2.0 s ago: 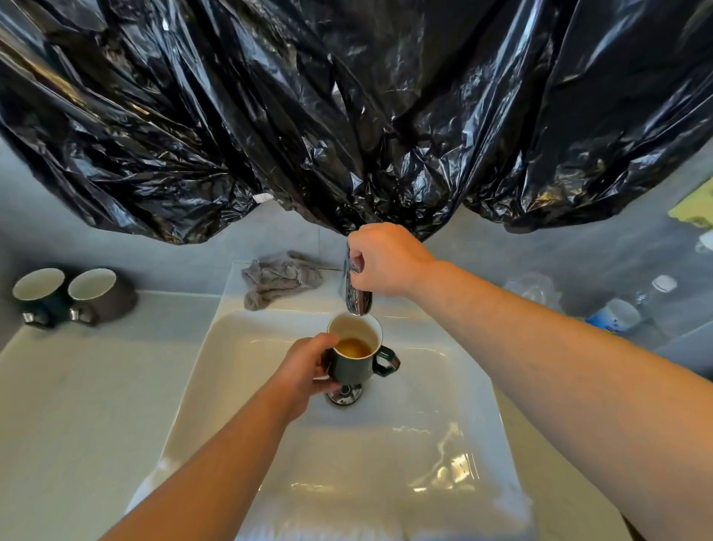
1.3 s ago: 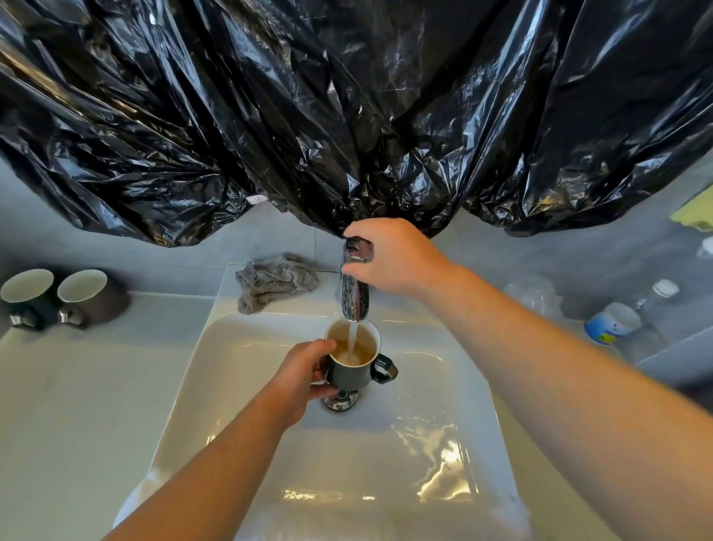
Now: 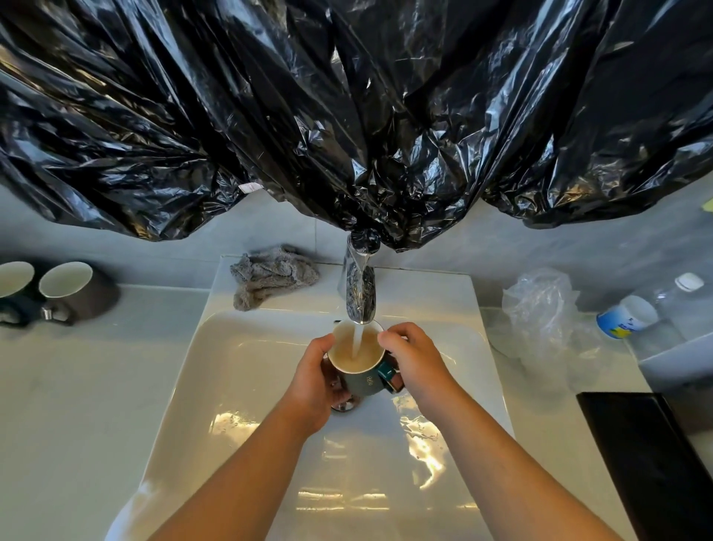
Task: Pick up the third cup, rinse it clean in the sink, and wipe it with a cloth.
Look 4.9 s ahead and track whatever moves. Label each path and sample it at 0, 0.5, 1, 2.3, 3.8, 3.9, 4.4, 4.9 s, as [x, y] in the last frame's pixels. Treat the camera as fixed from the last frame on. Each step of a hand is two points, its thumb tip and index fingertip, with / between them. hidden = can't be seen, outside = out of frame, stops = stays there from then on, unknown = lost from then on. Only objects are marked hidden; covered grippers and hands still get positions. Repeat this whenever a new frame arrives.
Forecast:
left hand: [335, 335]/[356, 351] [342, 330]/[329, 348] [335, 353]/[328, 349] [350, 359]/[345, 334] [323, 329]/[353, 335] [322, 331]/[352, 338] [326, 330]/[357, 348] [338, 329]/[361, 336]
right hand: [380, 335]/[379, 337] [379, 344]/[366, 360] [376, 346]/[347, 376] [378, 343]/[357, 331] [361, 324]/[356, 337] [351, 337]/[353, 337] [335, 374]/[345, 325] [381, 335]/[353, 375]

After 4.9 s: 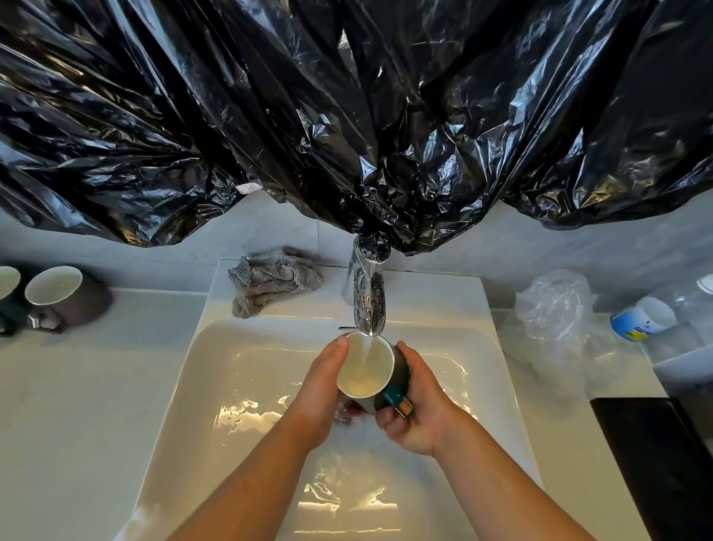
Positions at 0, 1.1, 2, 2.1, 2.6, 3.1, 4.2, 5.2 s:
dark green ceramic mug: [370, 371] [358, 370] [356, 362] [353, 362] [357, 380] [367, 378] [358, 381] [352, 406]
left hand: [344, 339]/[369, 345] [336, 328]/[344, 340] [348, 347]/[352, 337] [345, 342]/[349, 336] [345, 346]/[354, 357] [355, 354]/[360, 344] [359, 363]/[349, 363] [338, 385]/[346, 376]
right hand: [390, 344]/[360, 386] [373, 344]/[351, 362] [369, 364]/[360, 342] [368, 363]/[358, 341] [376, 361]/[366, 343] [382, 354]/[368, 366] [352, 408]/[372, 332] [413, 350]/[405, 344]

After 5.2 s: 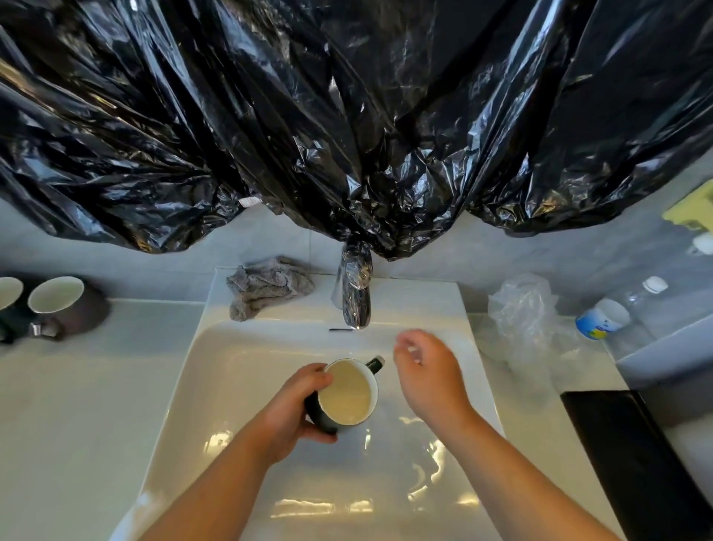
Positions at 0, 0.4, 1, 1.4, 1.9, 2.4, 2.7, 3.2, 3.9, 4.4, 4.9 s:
dark green ceramic mug: [342, 396] [349, 400] [334, 387] [333, 377] [328, 350] [327, 345] [326, 343] [288, 388] [174, 339] [189, 351] [294, 412]
gray cloth: [267, 287] [267, 287] [267, 287] [267, 287] [267, 287] [267, 287] [267, 287] [267, 287] [266, 290] [280, 330] [388, 423]
left hand: [330, 376]/[337, 372] [348, 385]/[341, 371] [327, 396]/[328, 366] [317, 406]/[317, 346] [311, 414]/[304, 313] [309, 405]/[302, 306] [306, 399]/[300, 303] [279, 390]/[291, 342] [139, 323]/[170, 318] [150, 339]/[182, 328] [276, 399]/[288, 383]
right hand: [396, 343]/[389, 339] [391, 383]/[371, 388] [355, 377]/[361, 355] [353, 396]/[358, 346] [345, 388]/[358, 320] [345, 382]/[356, 316] [343, 380]/[353, 313] [295, 365]/[300, 342] [275, 290]/[298, 266] [290, 312]/[285, 311] [401, 434]/[387, 429]

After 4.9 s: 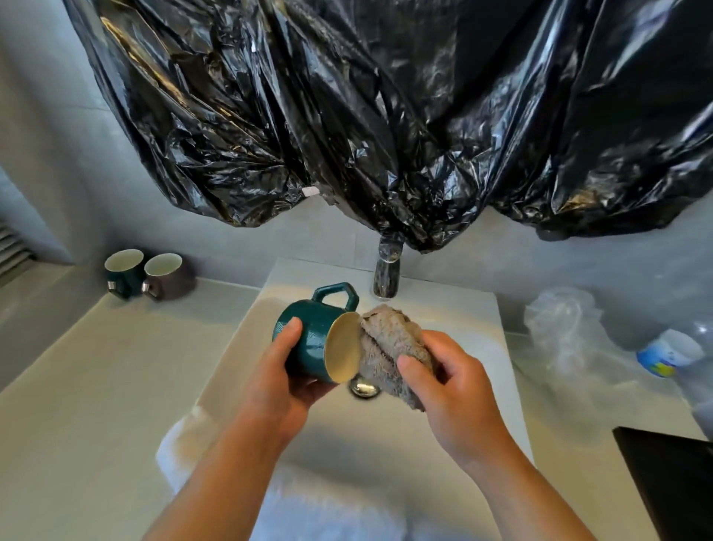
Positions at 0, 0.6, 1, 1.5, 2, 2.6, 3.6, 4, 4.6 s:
dark green ceramic mug: [319, 341] [355, 369] [381, 404] [375, 405] [373, 398] [373, 399] [373, 410] [356, 397] [376, 416]
gray cloth: [392, 352] [400, 394] [392, 467] [389, 460] [386, 453] [385, 454] [372, 450] [360, 446] [368, 467]
left hand: [305, 324]/[317, 320] [351, 370]/[359, 338] [384, 411]/[397, 373] [370, 411]/[390, 375] [367, 408]/[387, 364] [369, 409]/[389, 366] [356, 396]/[383, 379] [334, 374]/[363, 373] [362, 399]/[387, 387]
right hand: [399, 356]/[389, 353] [359, 394]/[338, 377] [386, 439]/[365, 452] [375, 416]/[353, 419] [372, 426]/[358, 411] [372, 422]/[363, 425] [361, 419]/[346, 422] [370, 440]/[345, 435] [365, 423]/[352, 458]

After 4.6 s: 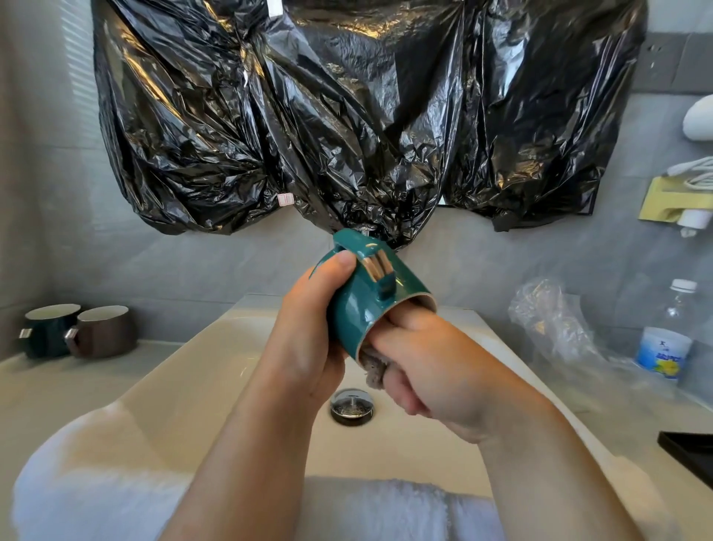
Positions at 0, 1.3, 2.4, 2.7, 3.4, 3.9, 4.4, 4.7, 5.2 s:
dark green ceramic mug: [375, 301] [385, 294] [370, 280] [393, 279] [390, 277] [379, 295] [382, 290] [381, 285] [368, 276]
gray cloth: [374, 366] hidden [380, 325] [387, 345] [400, 327] [377, 359] [384, 346] [389, 337] [394, 337]
left hand: [357, 261]/[384, 263] [385, 283]/[367, 265] [349, 262]/[362, 265] [366, 269]/[378, 263] [372, 274]/[379, 261] [377, 266]/[386, 275] [376, 267]/[370, 262] [374, 263]/[390, 273] [346, 260]/[375, 253]
right hand: [363, 320]/[351, 341] [374, 322]/[356, 321] [379, 309]/[347, 291] [384, 302]/[363, 302] [399, 287]/[381, 276] [375, 322]/[354, 331] [379, 324]/[358, 308] [380, 286]/[367, 288] [379, 295]/[368, 274]

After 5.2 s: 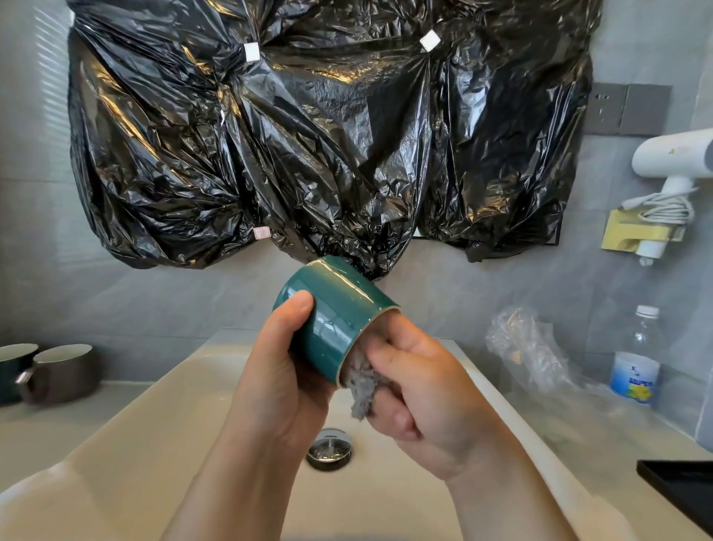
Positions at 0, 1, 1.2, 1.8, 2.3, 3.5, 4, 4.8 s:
dark green ceramic mug: [338, 318] [330, 316] [297, 312] [334, 325] [355, 337] [321, 330] [340, 336] [365, 370]
gray cloth: [362, 384] [342, 374] [316, 345] [355, 385] [361, 414] [325, 380] [362, 411] [427, 424]
left hand: [315, 302]/[345, 294] [304, 291]/[341, 291] [265, 281]/[308, 271] [323, 297]/[344, 293] [347, 312]/[350, 302] [299, 295]/[328, 297] [335, 306]/[346, 300] [330, 299]/[355, 314]
right hand: [347, 339]/[334, 319] [349, 331]/[339, 294] [322, 357]/[289, 315] [346, 325]/[320, 331] [347, 344]/[332, 368] [330, 363]/[311, 354] [325, 348]/[302, 323] [383, 341]/[349, 355]

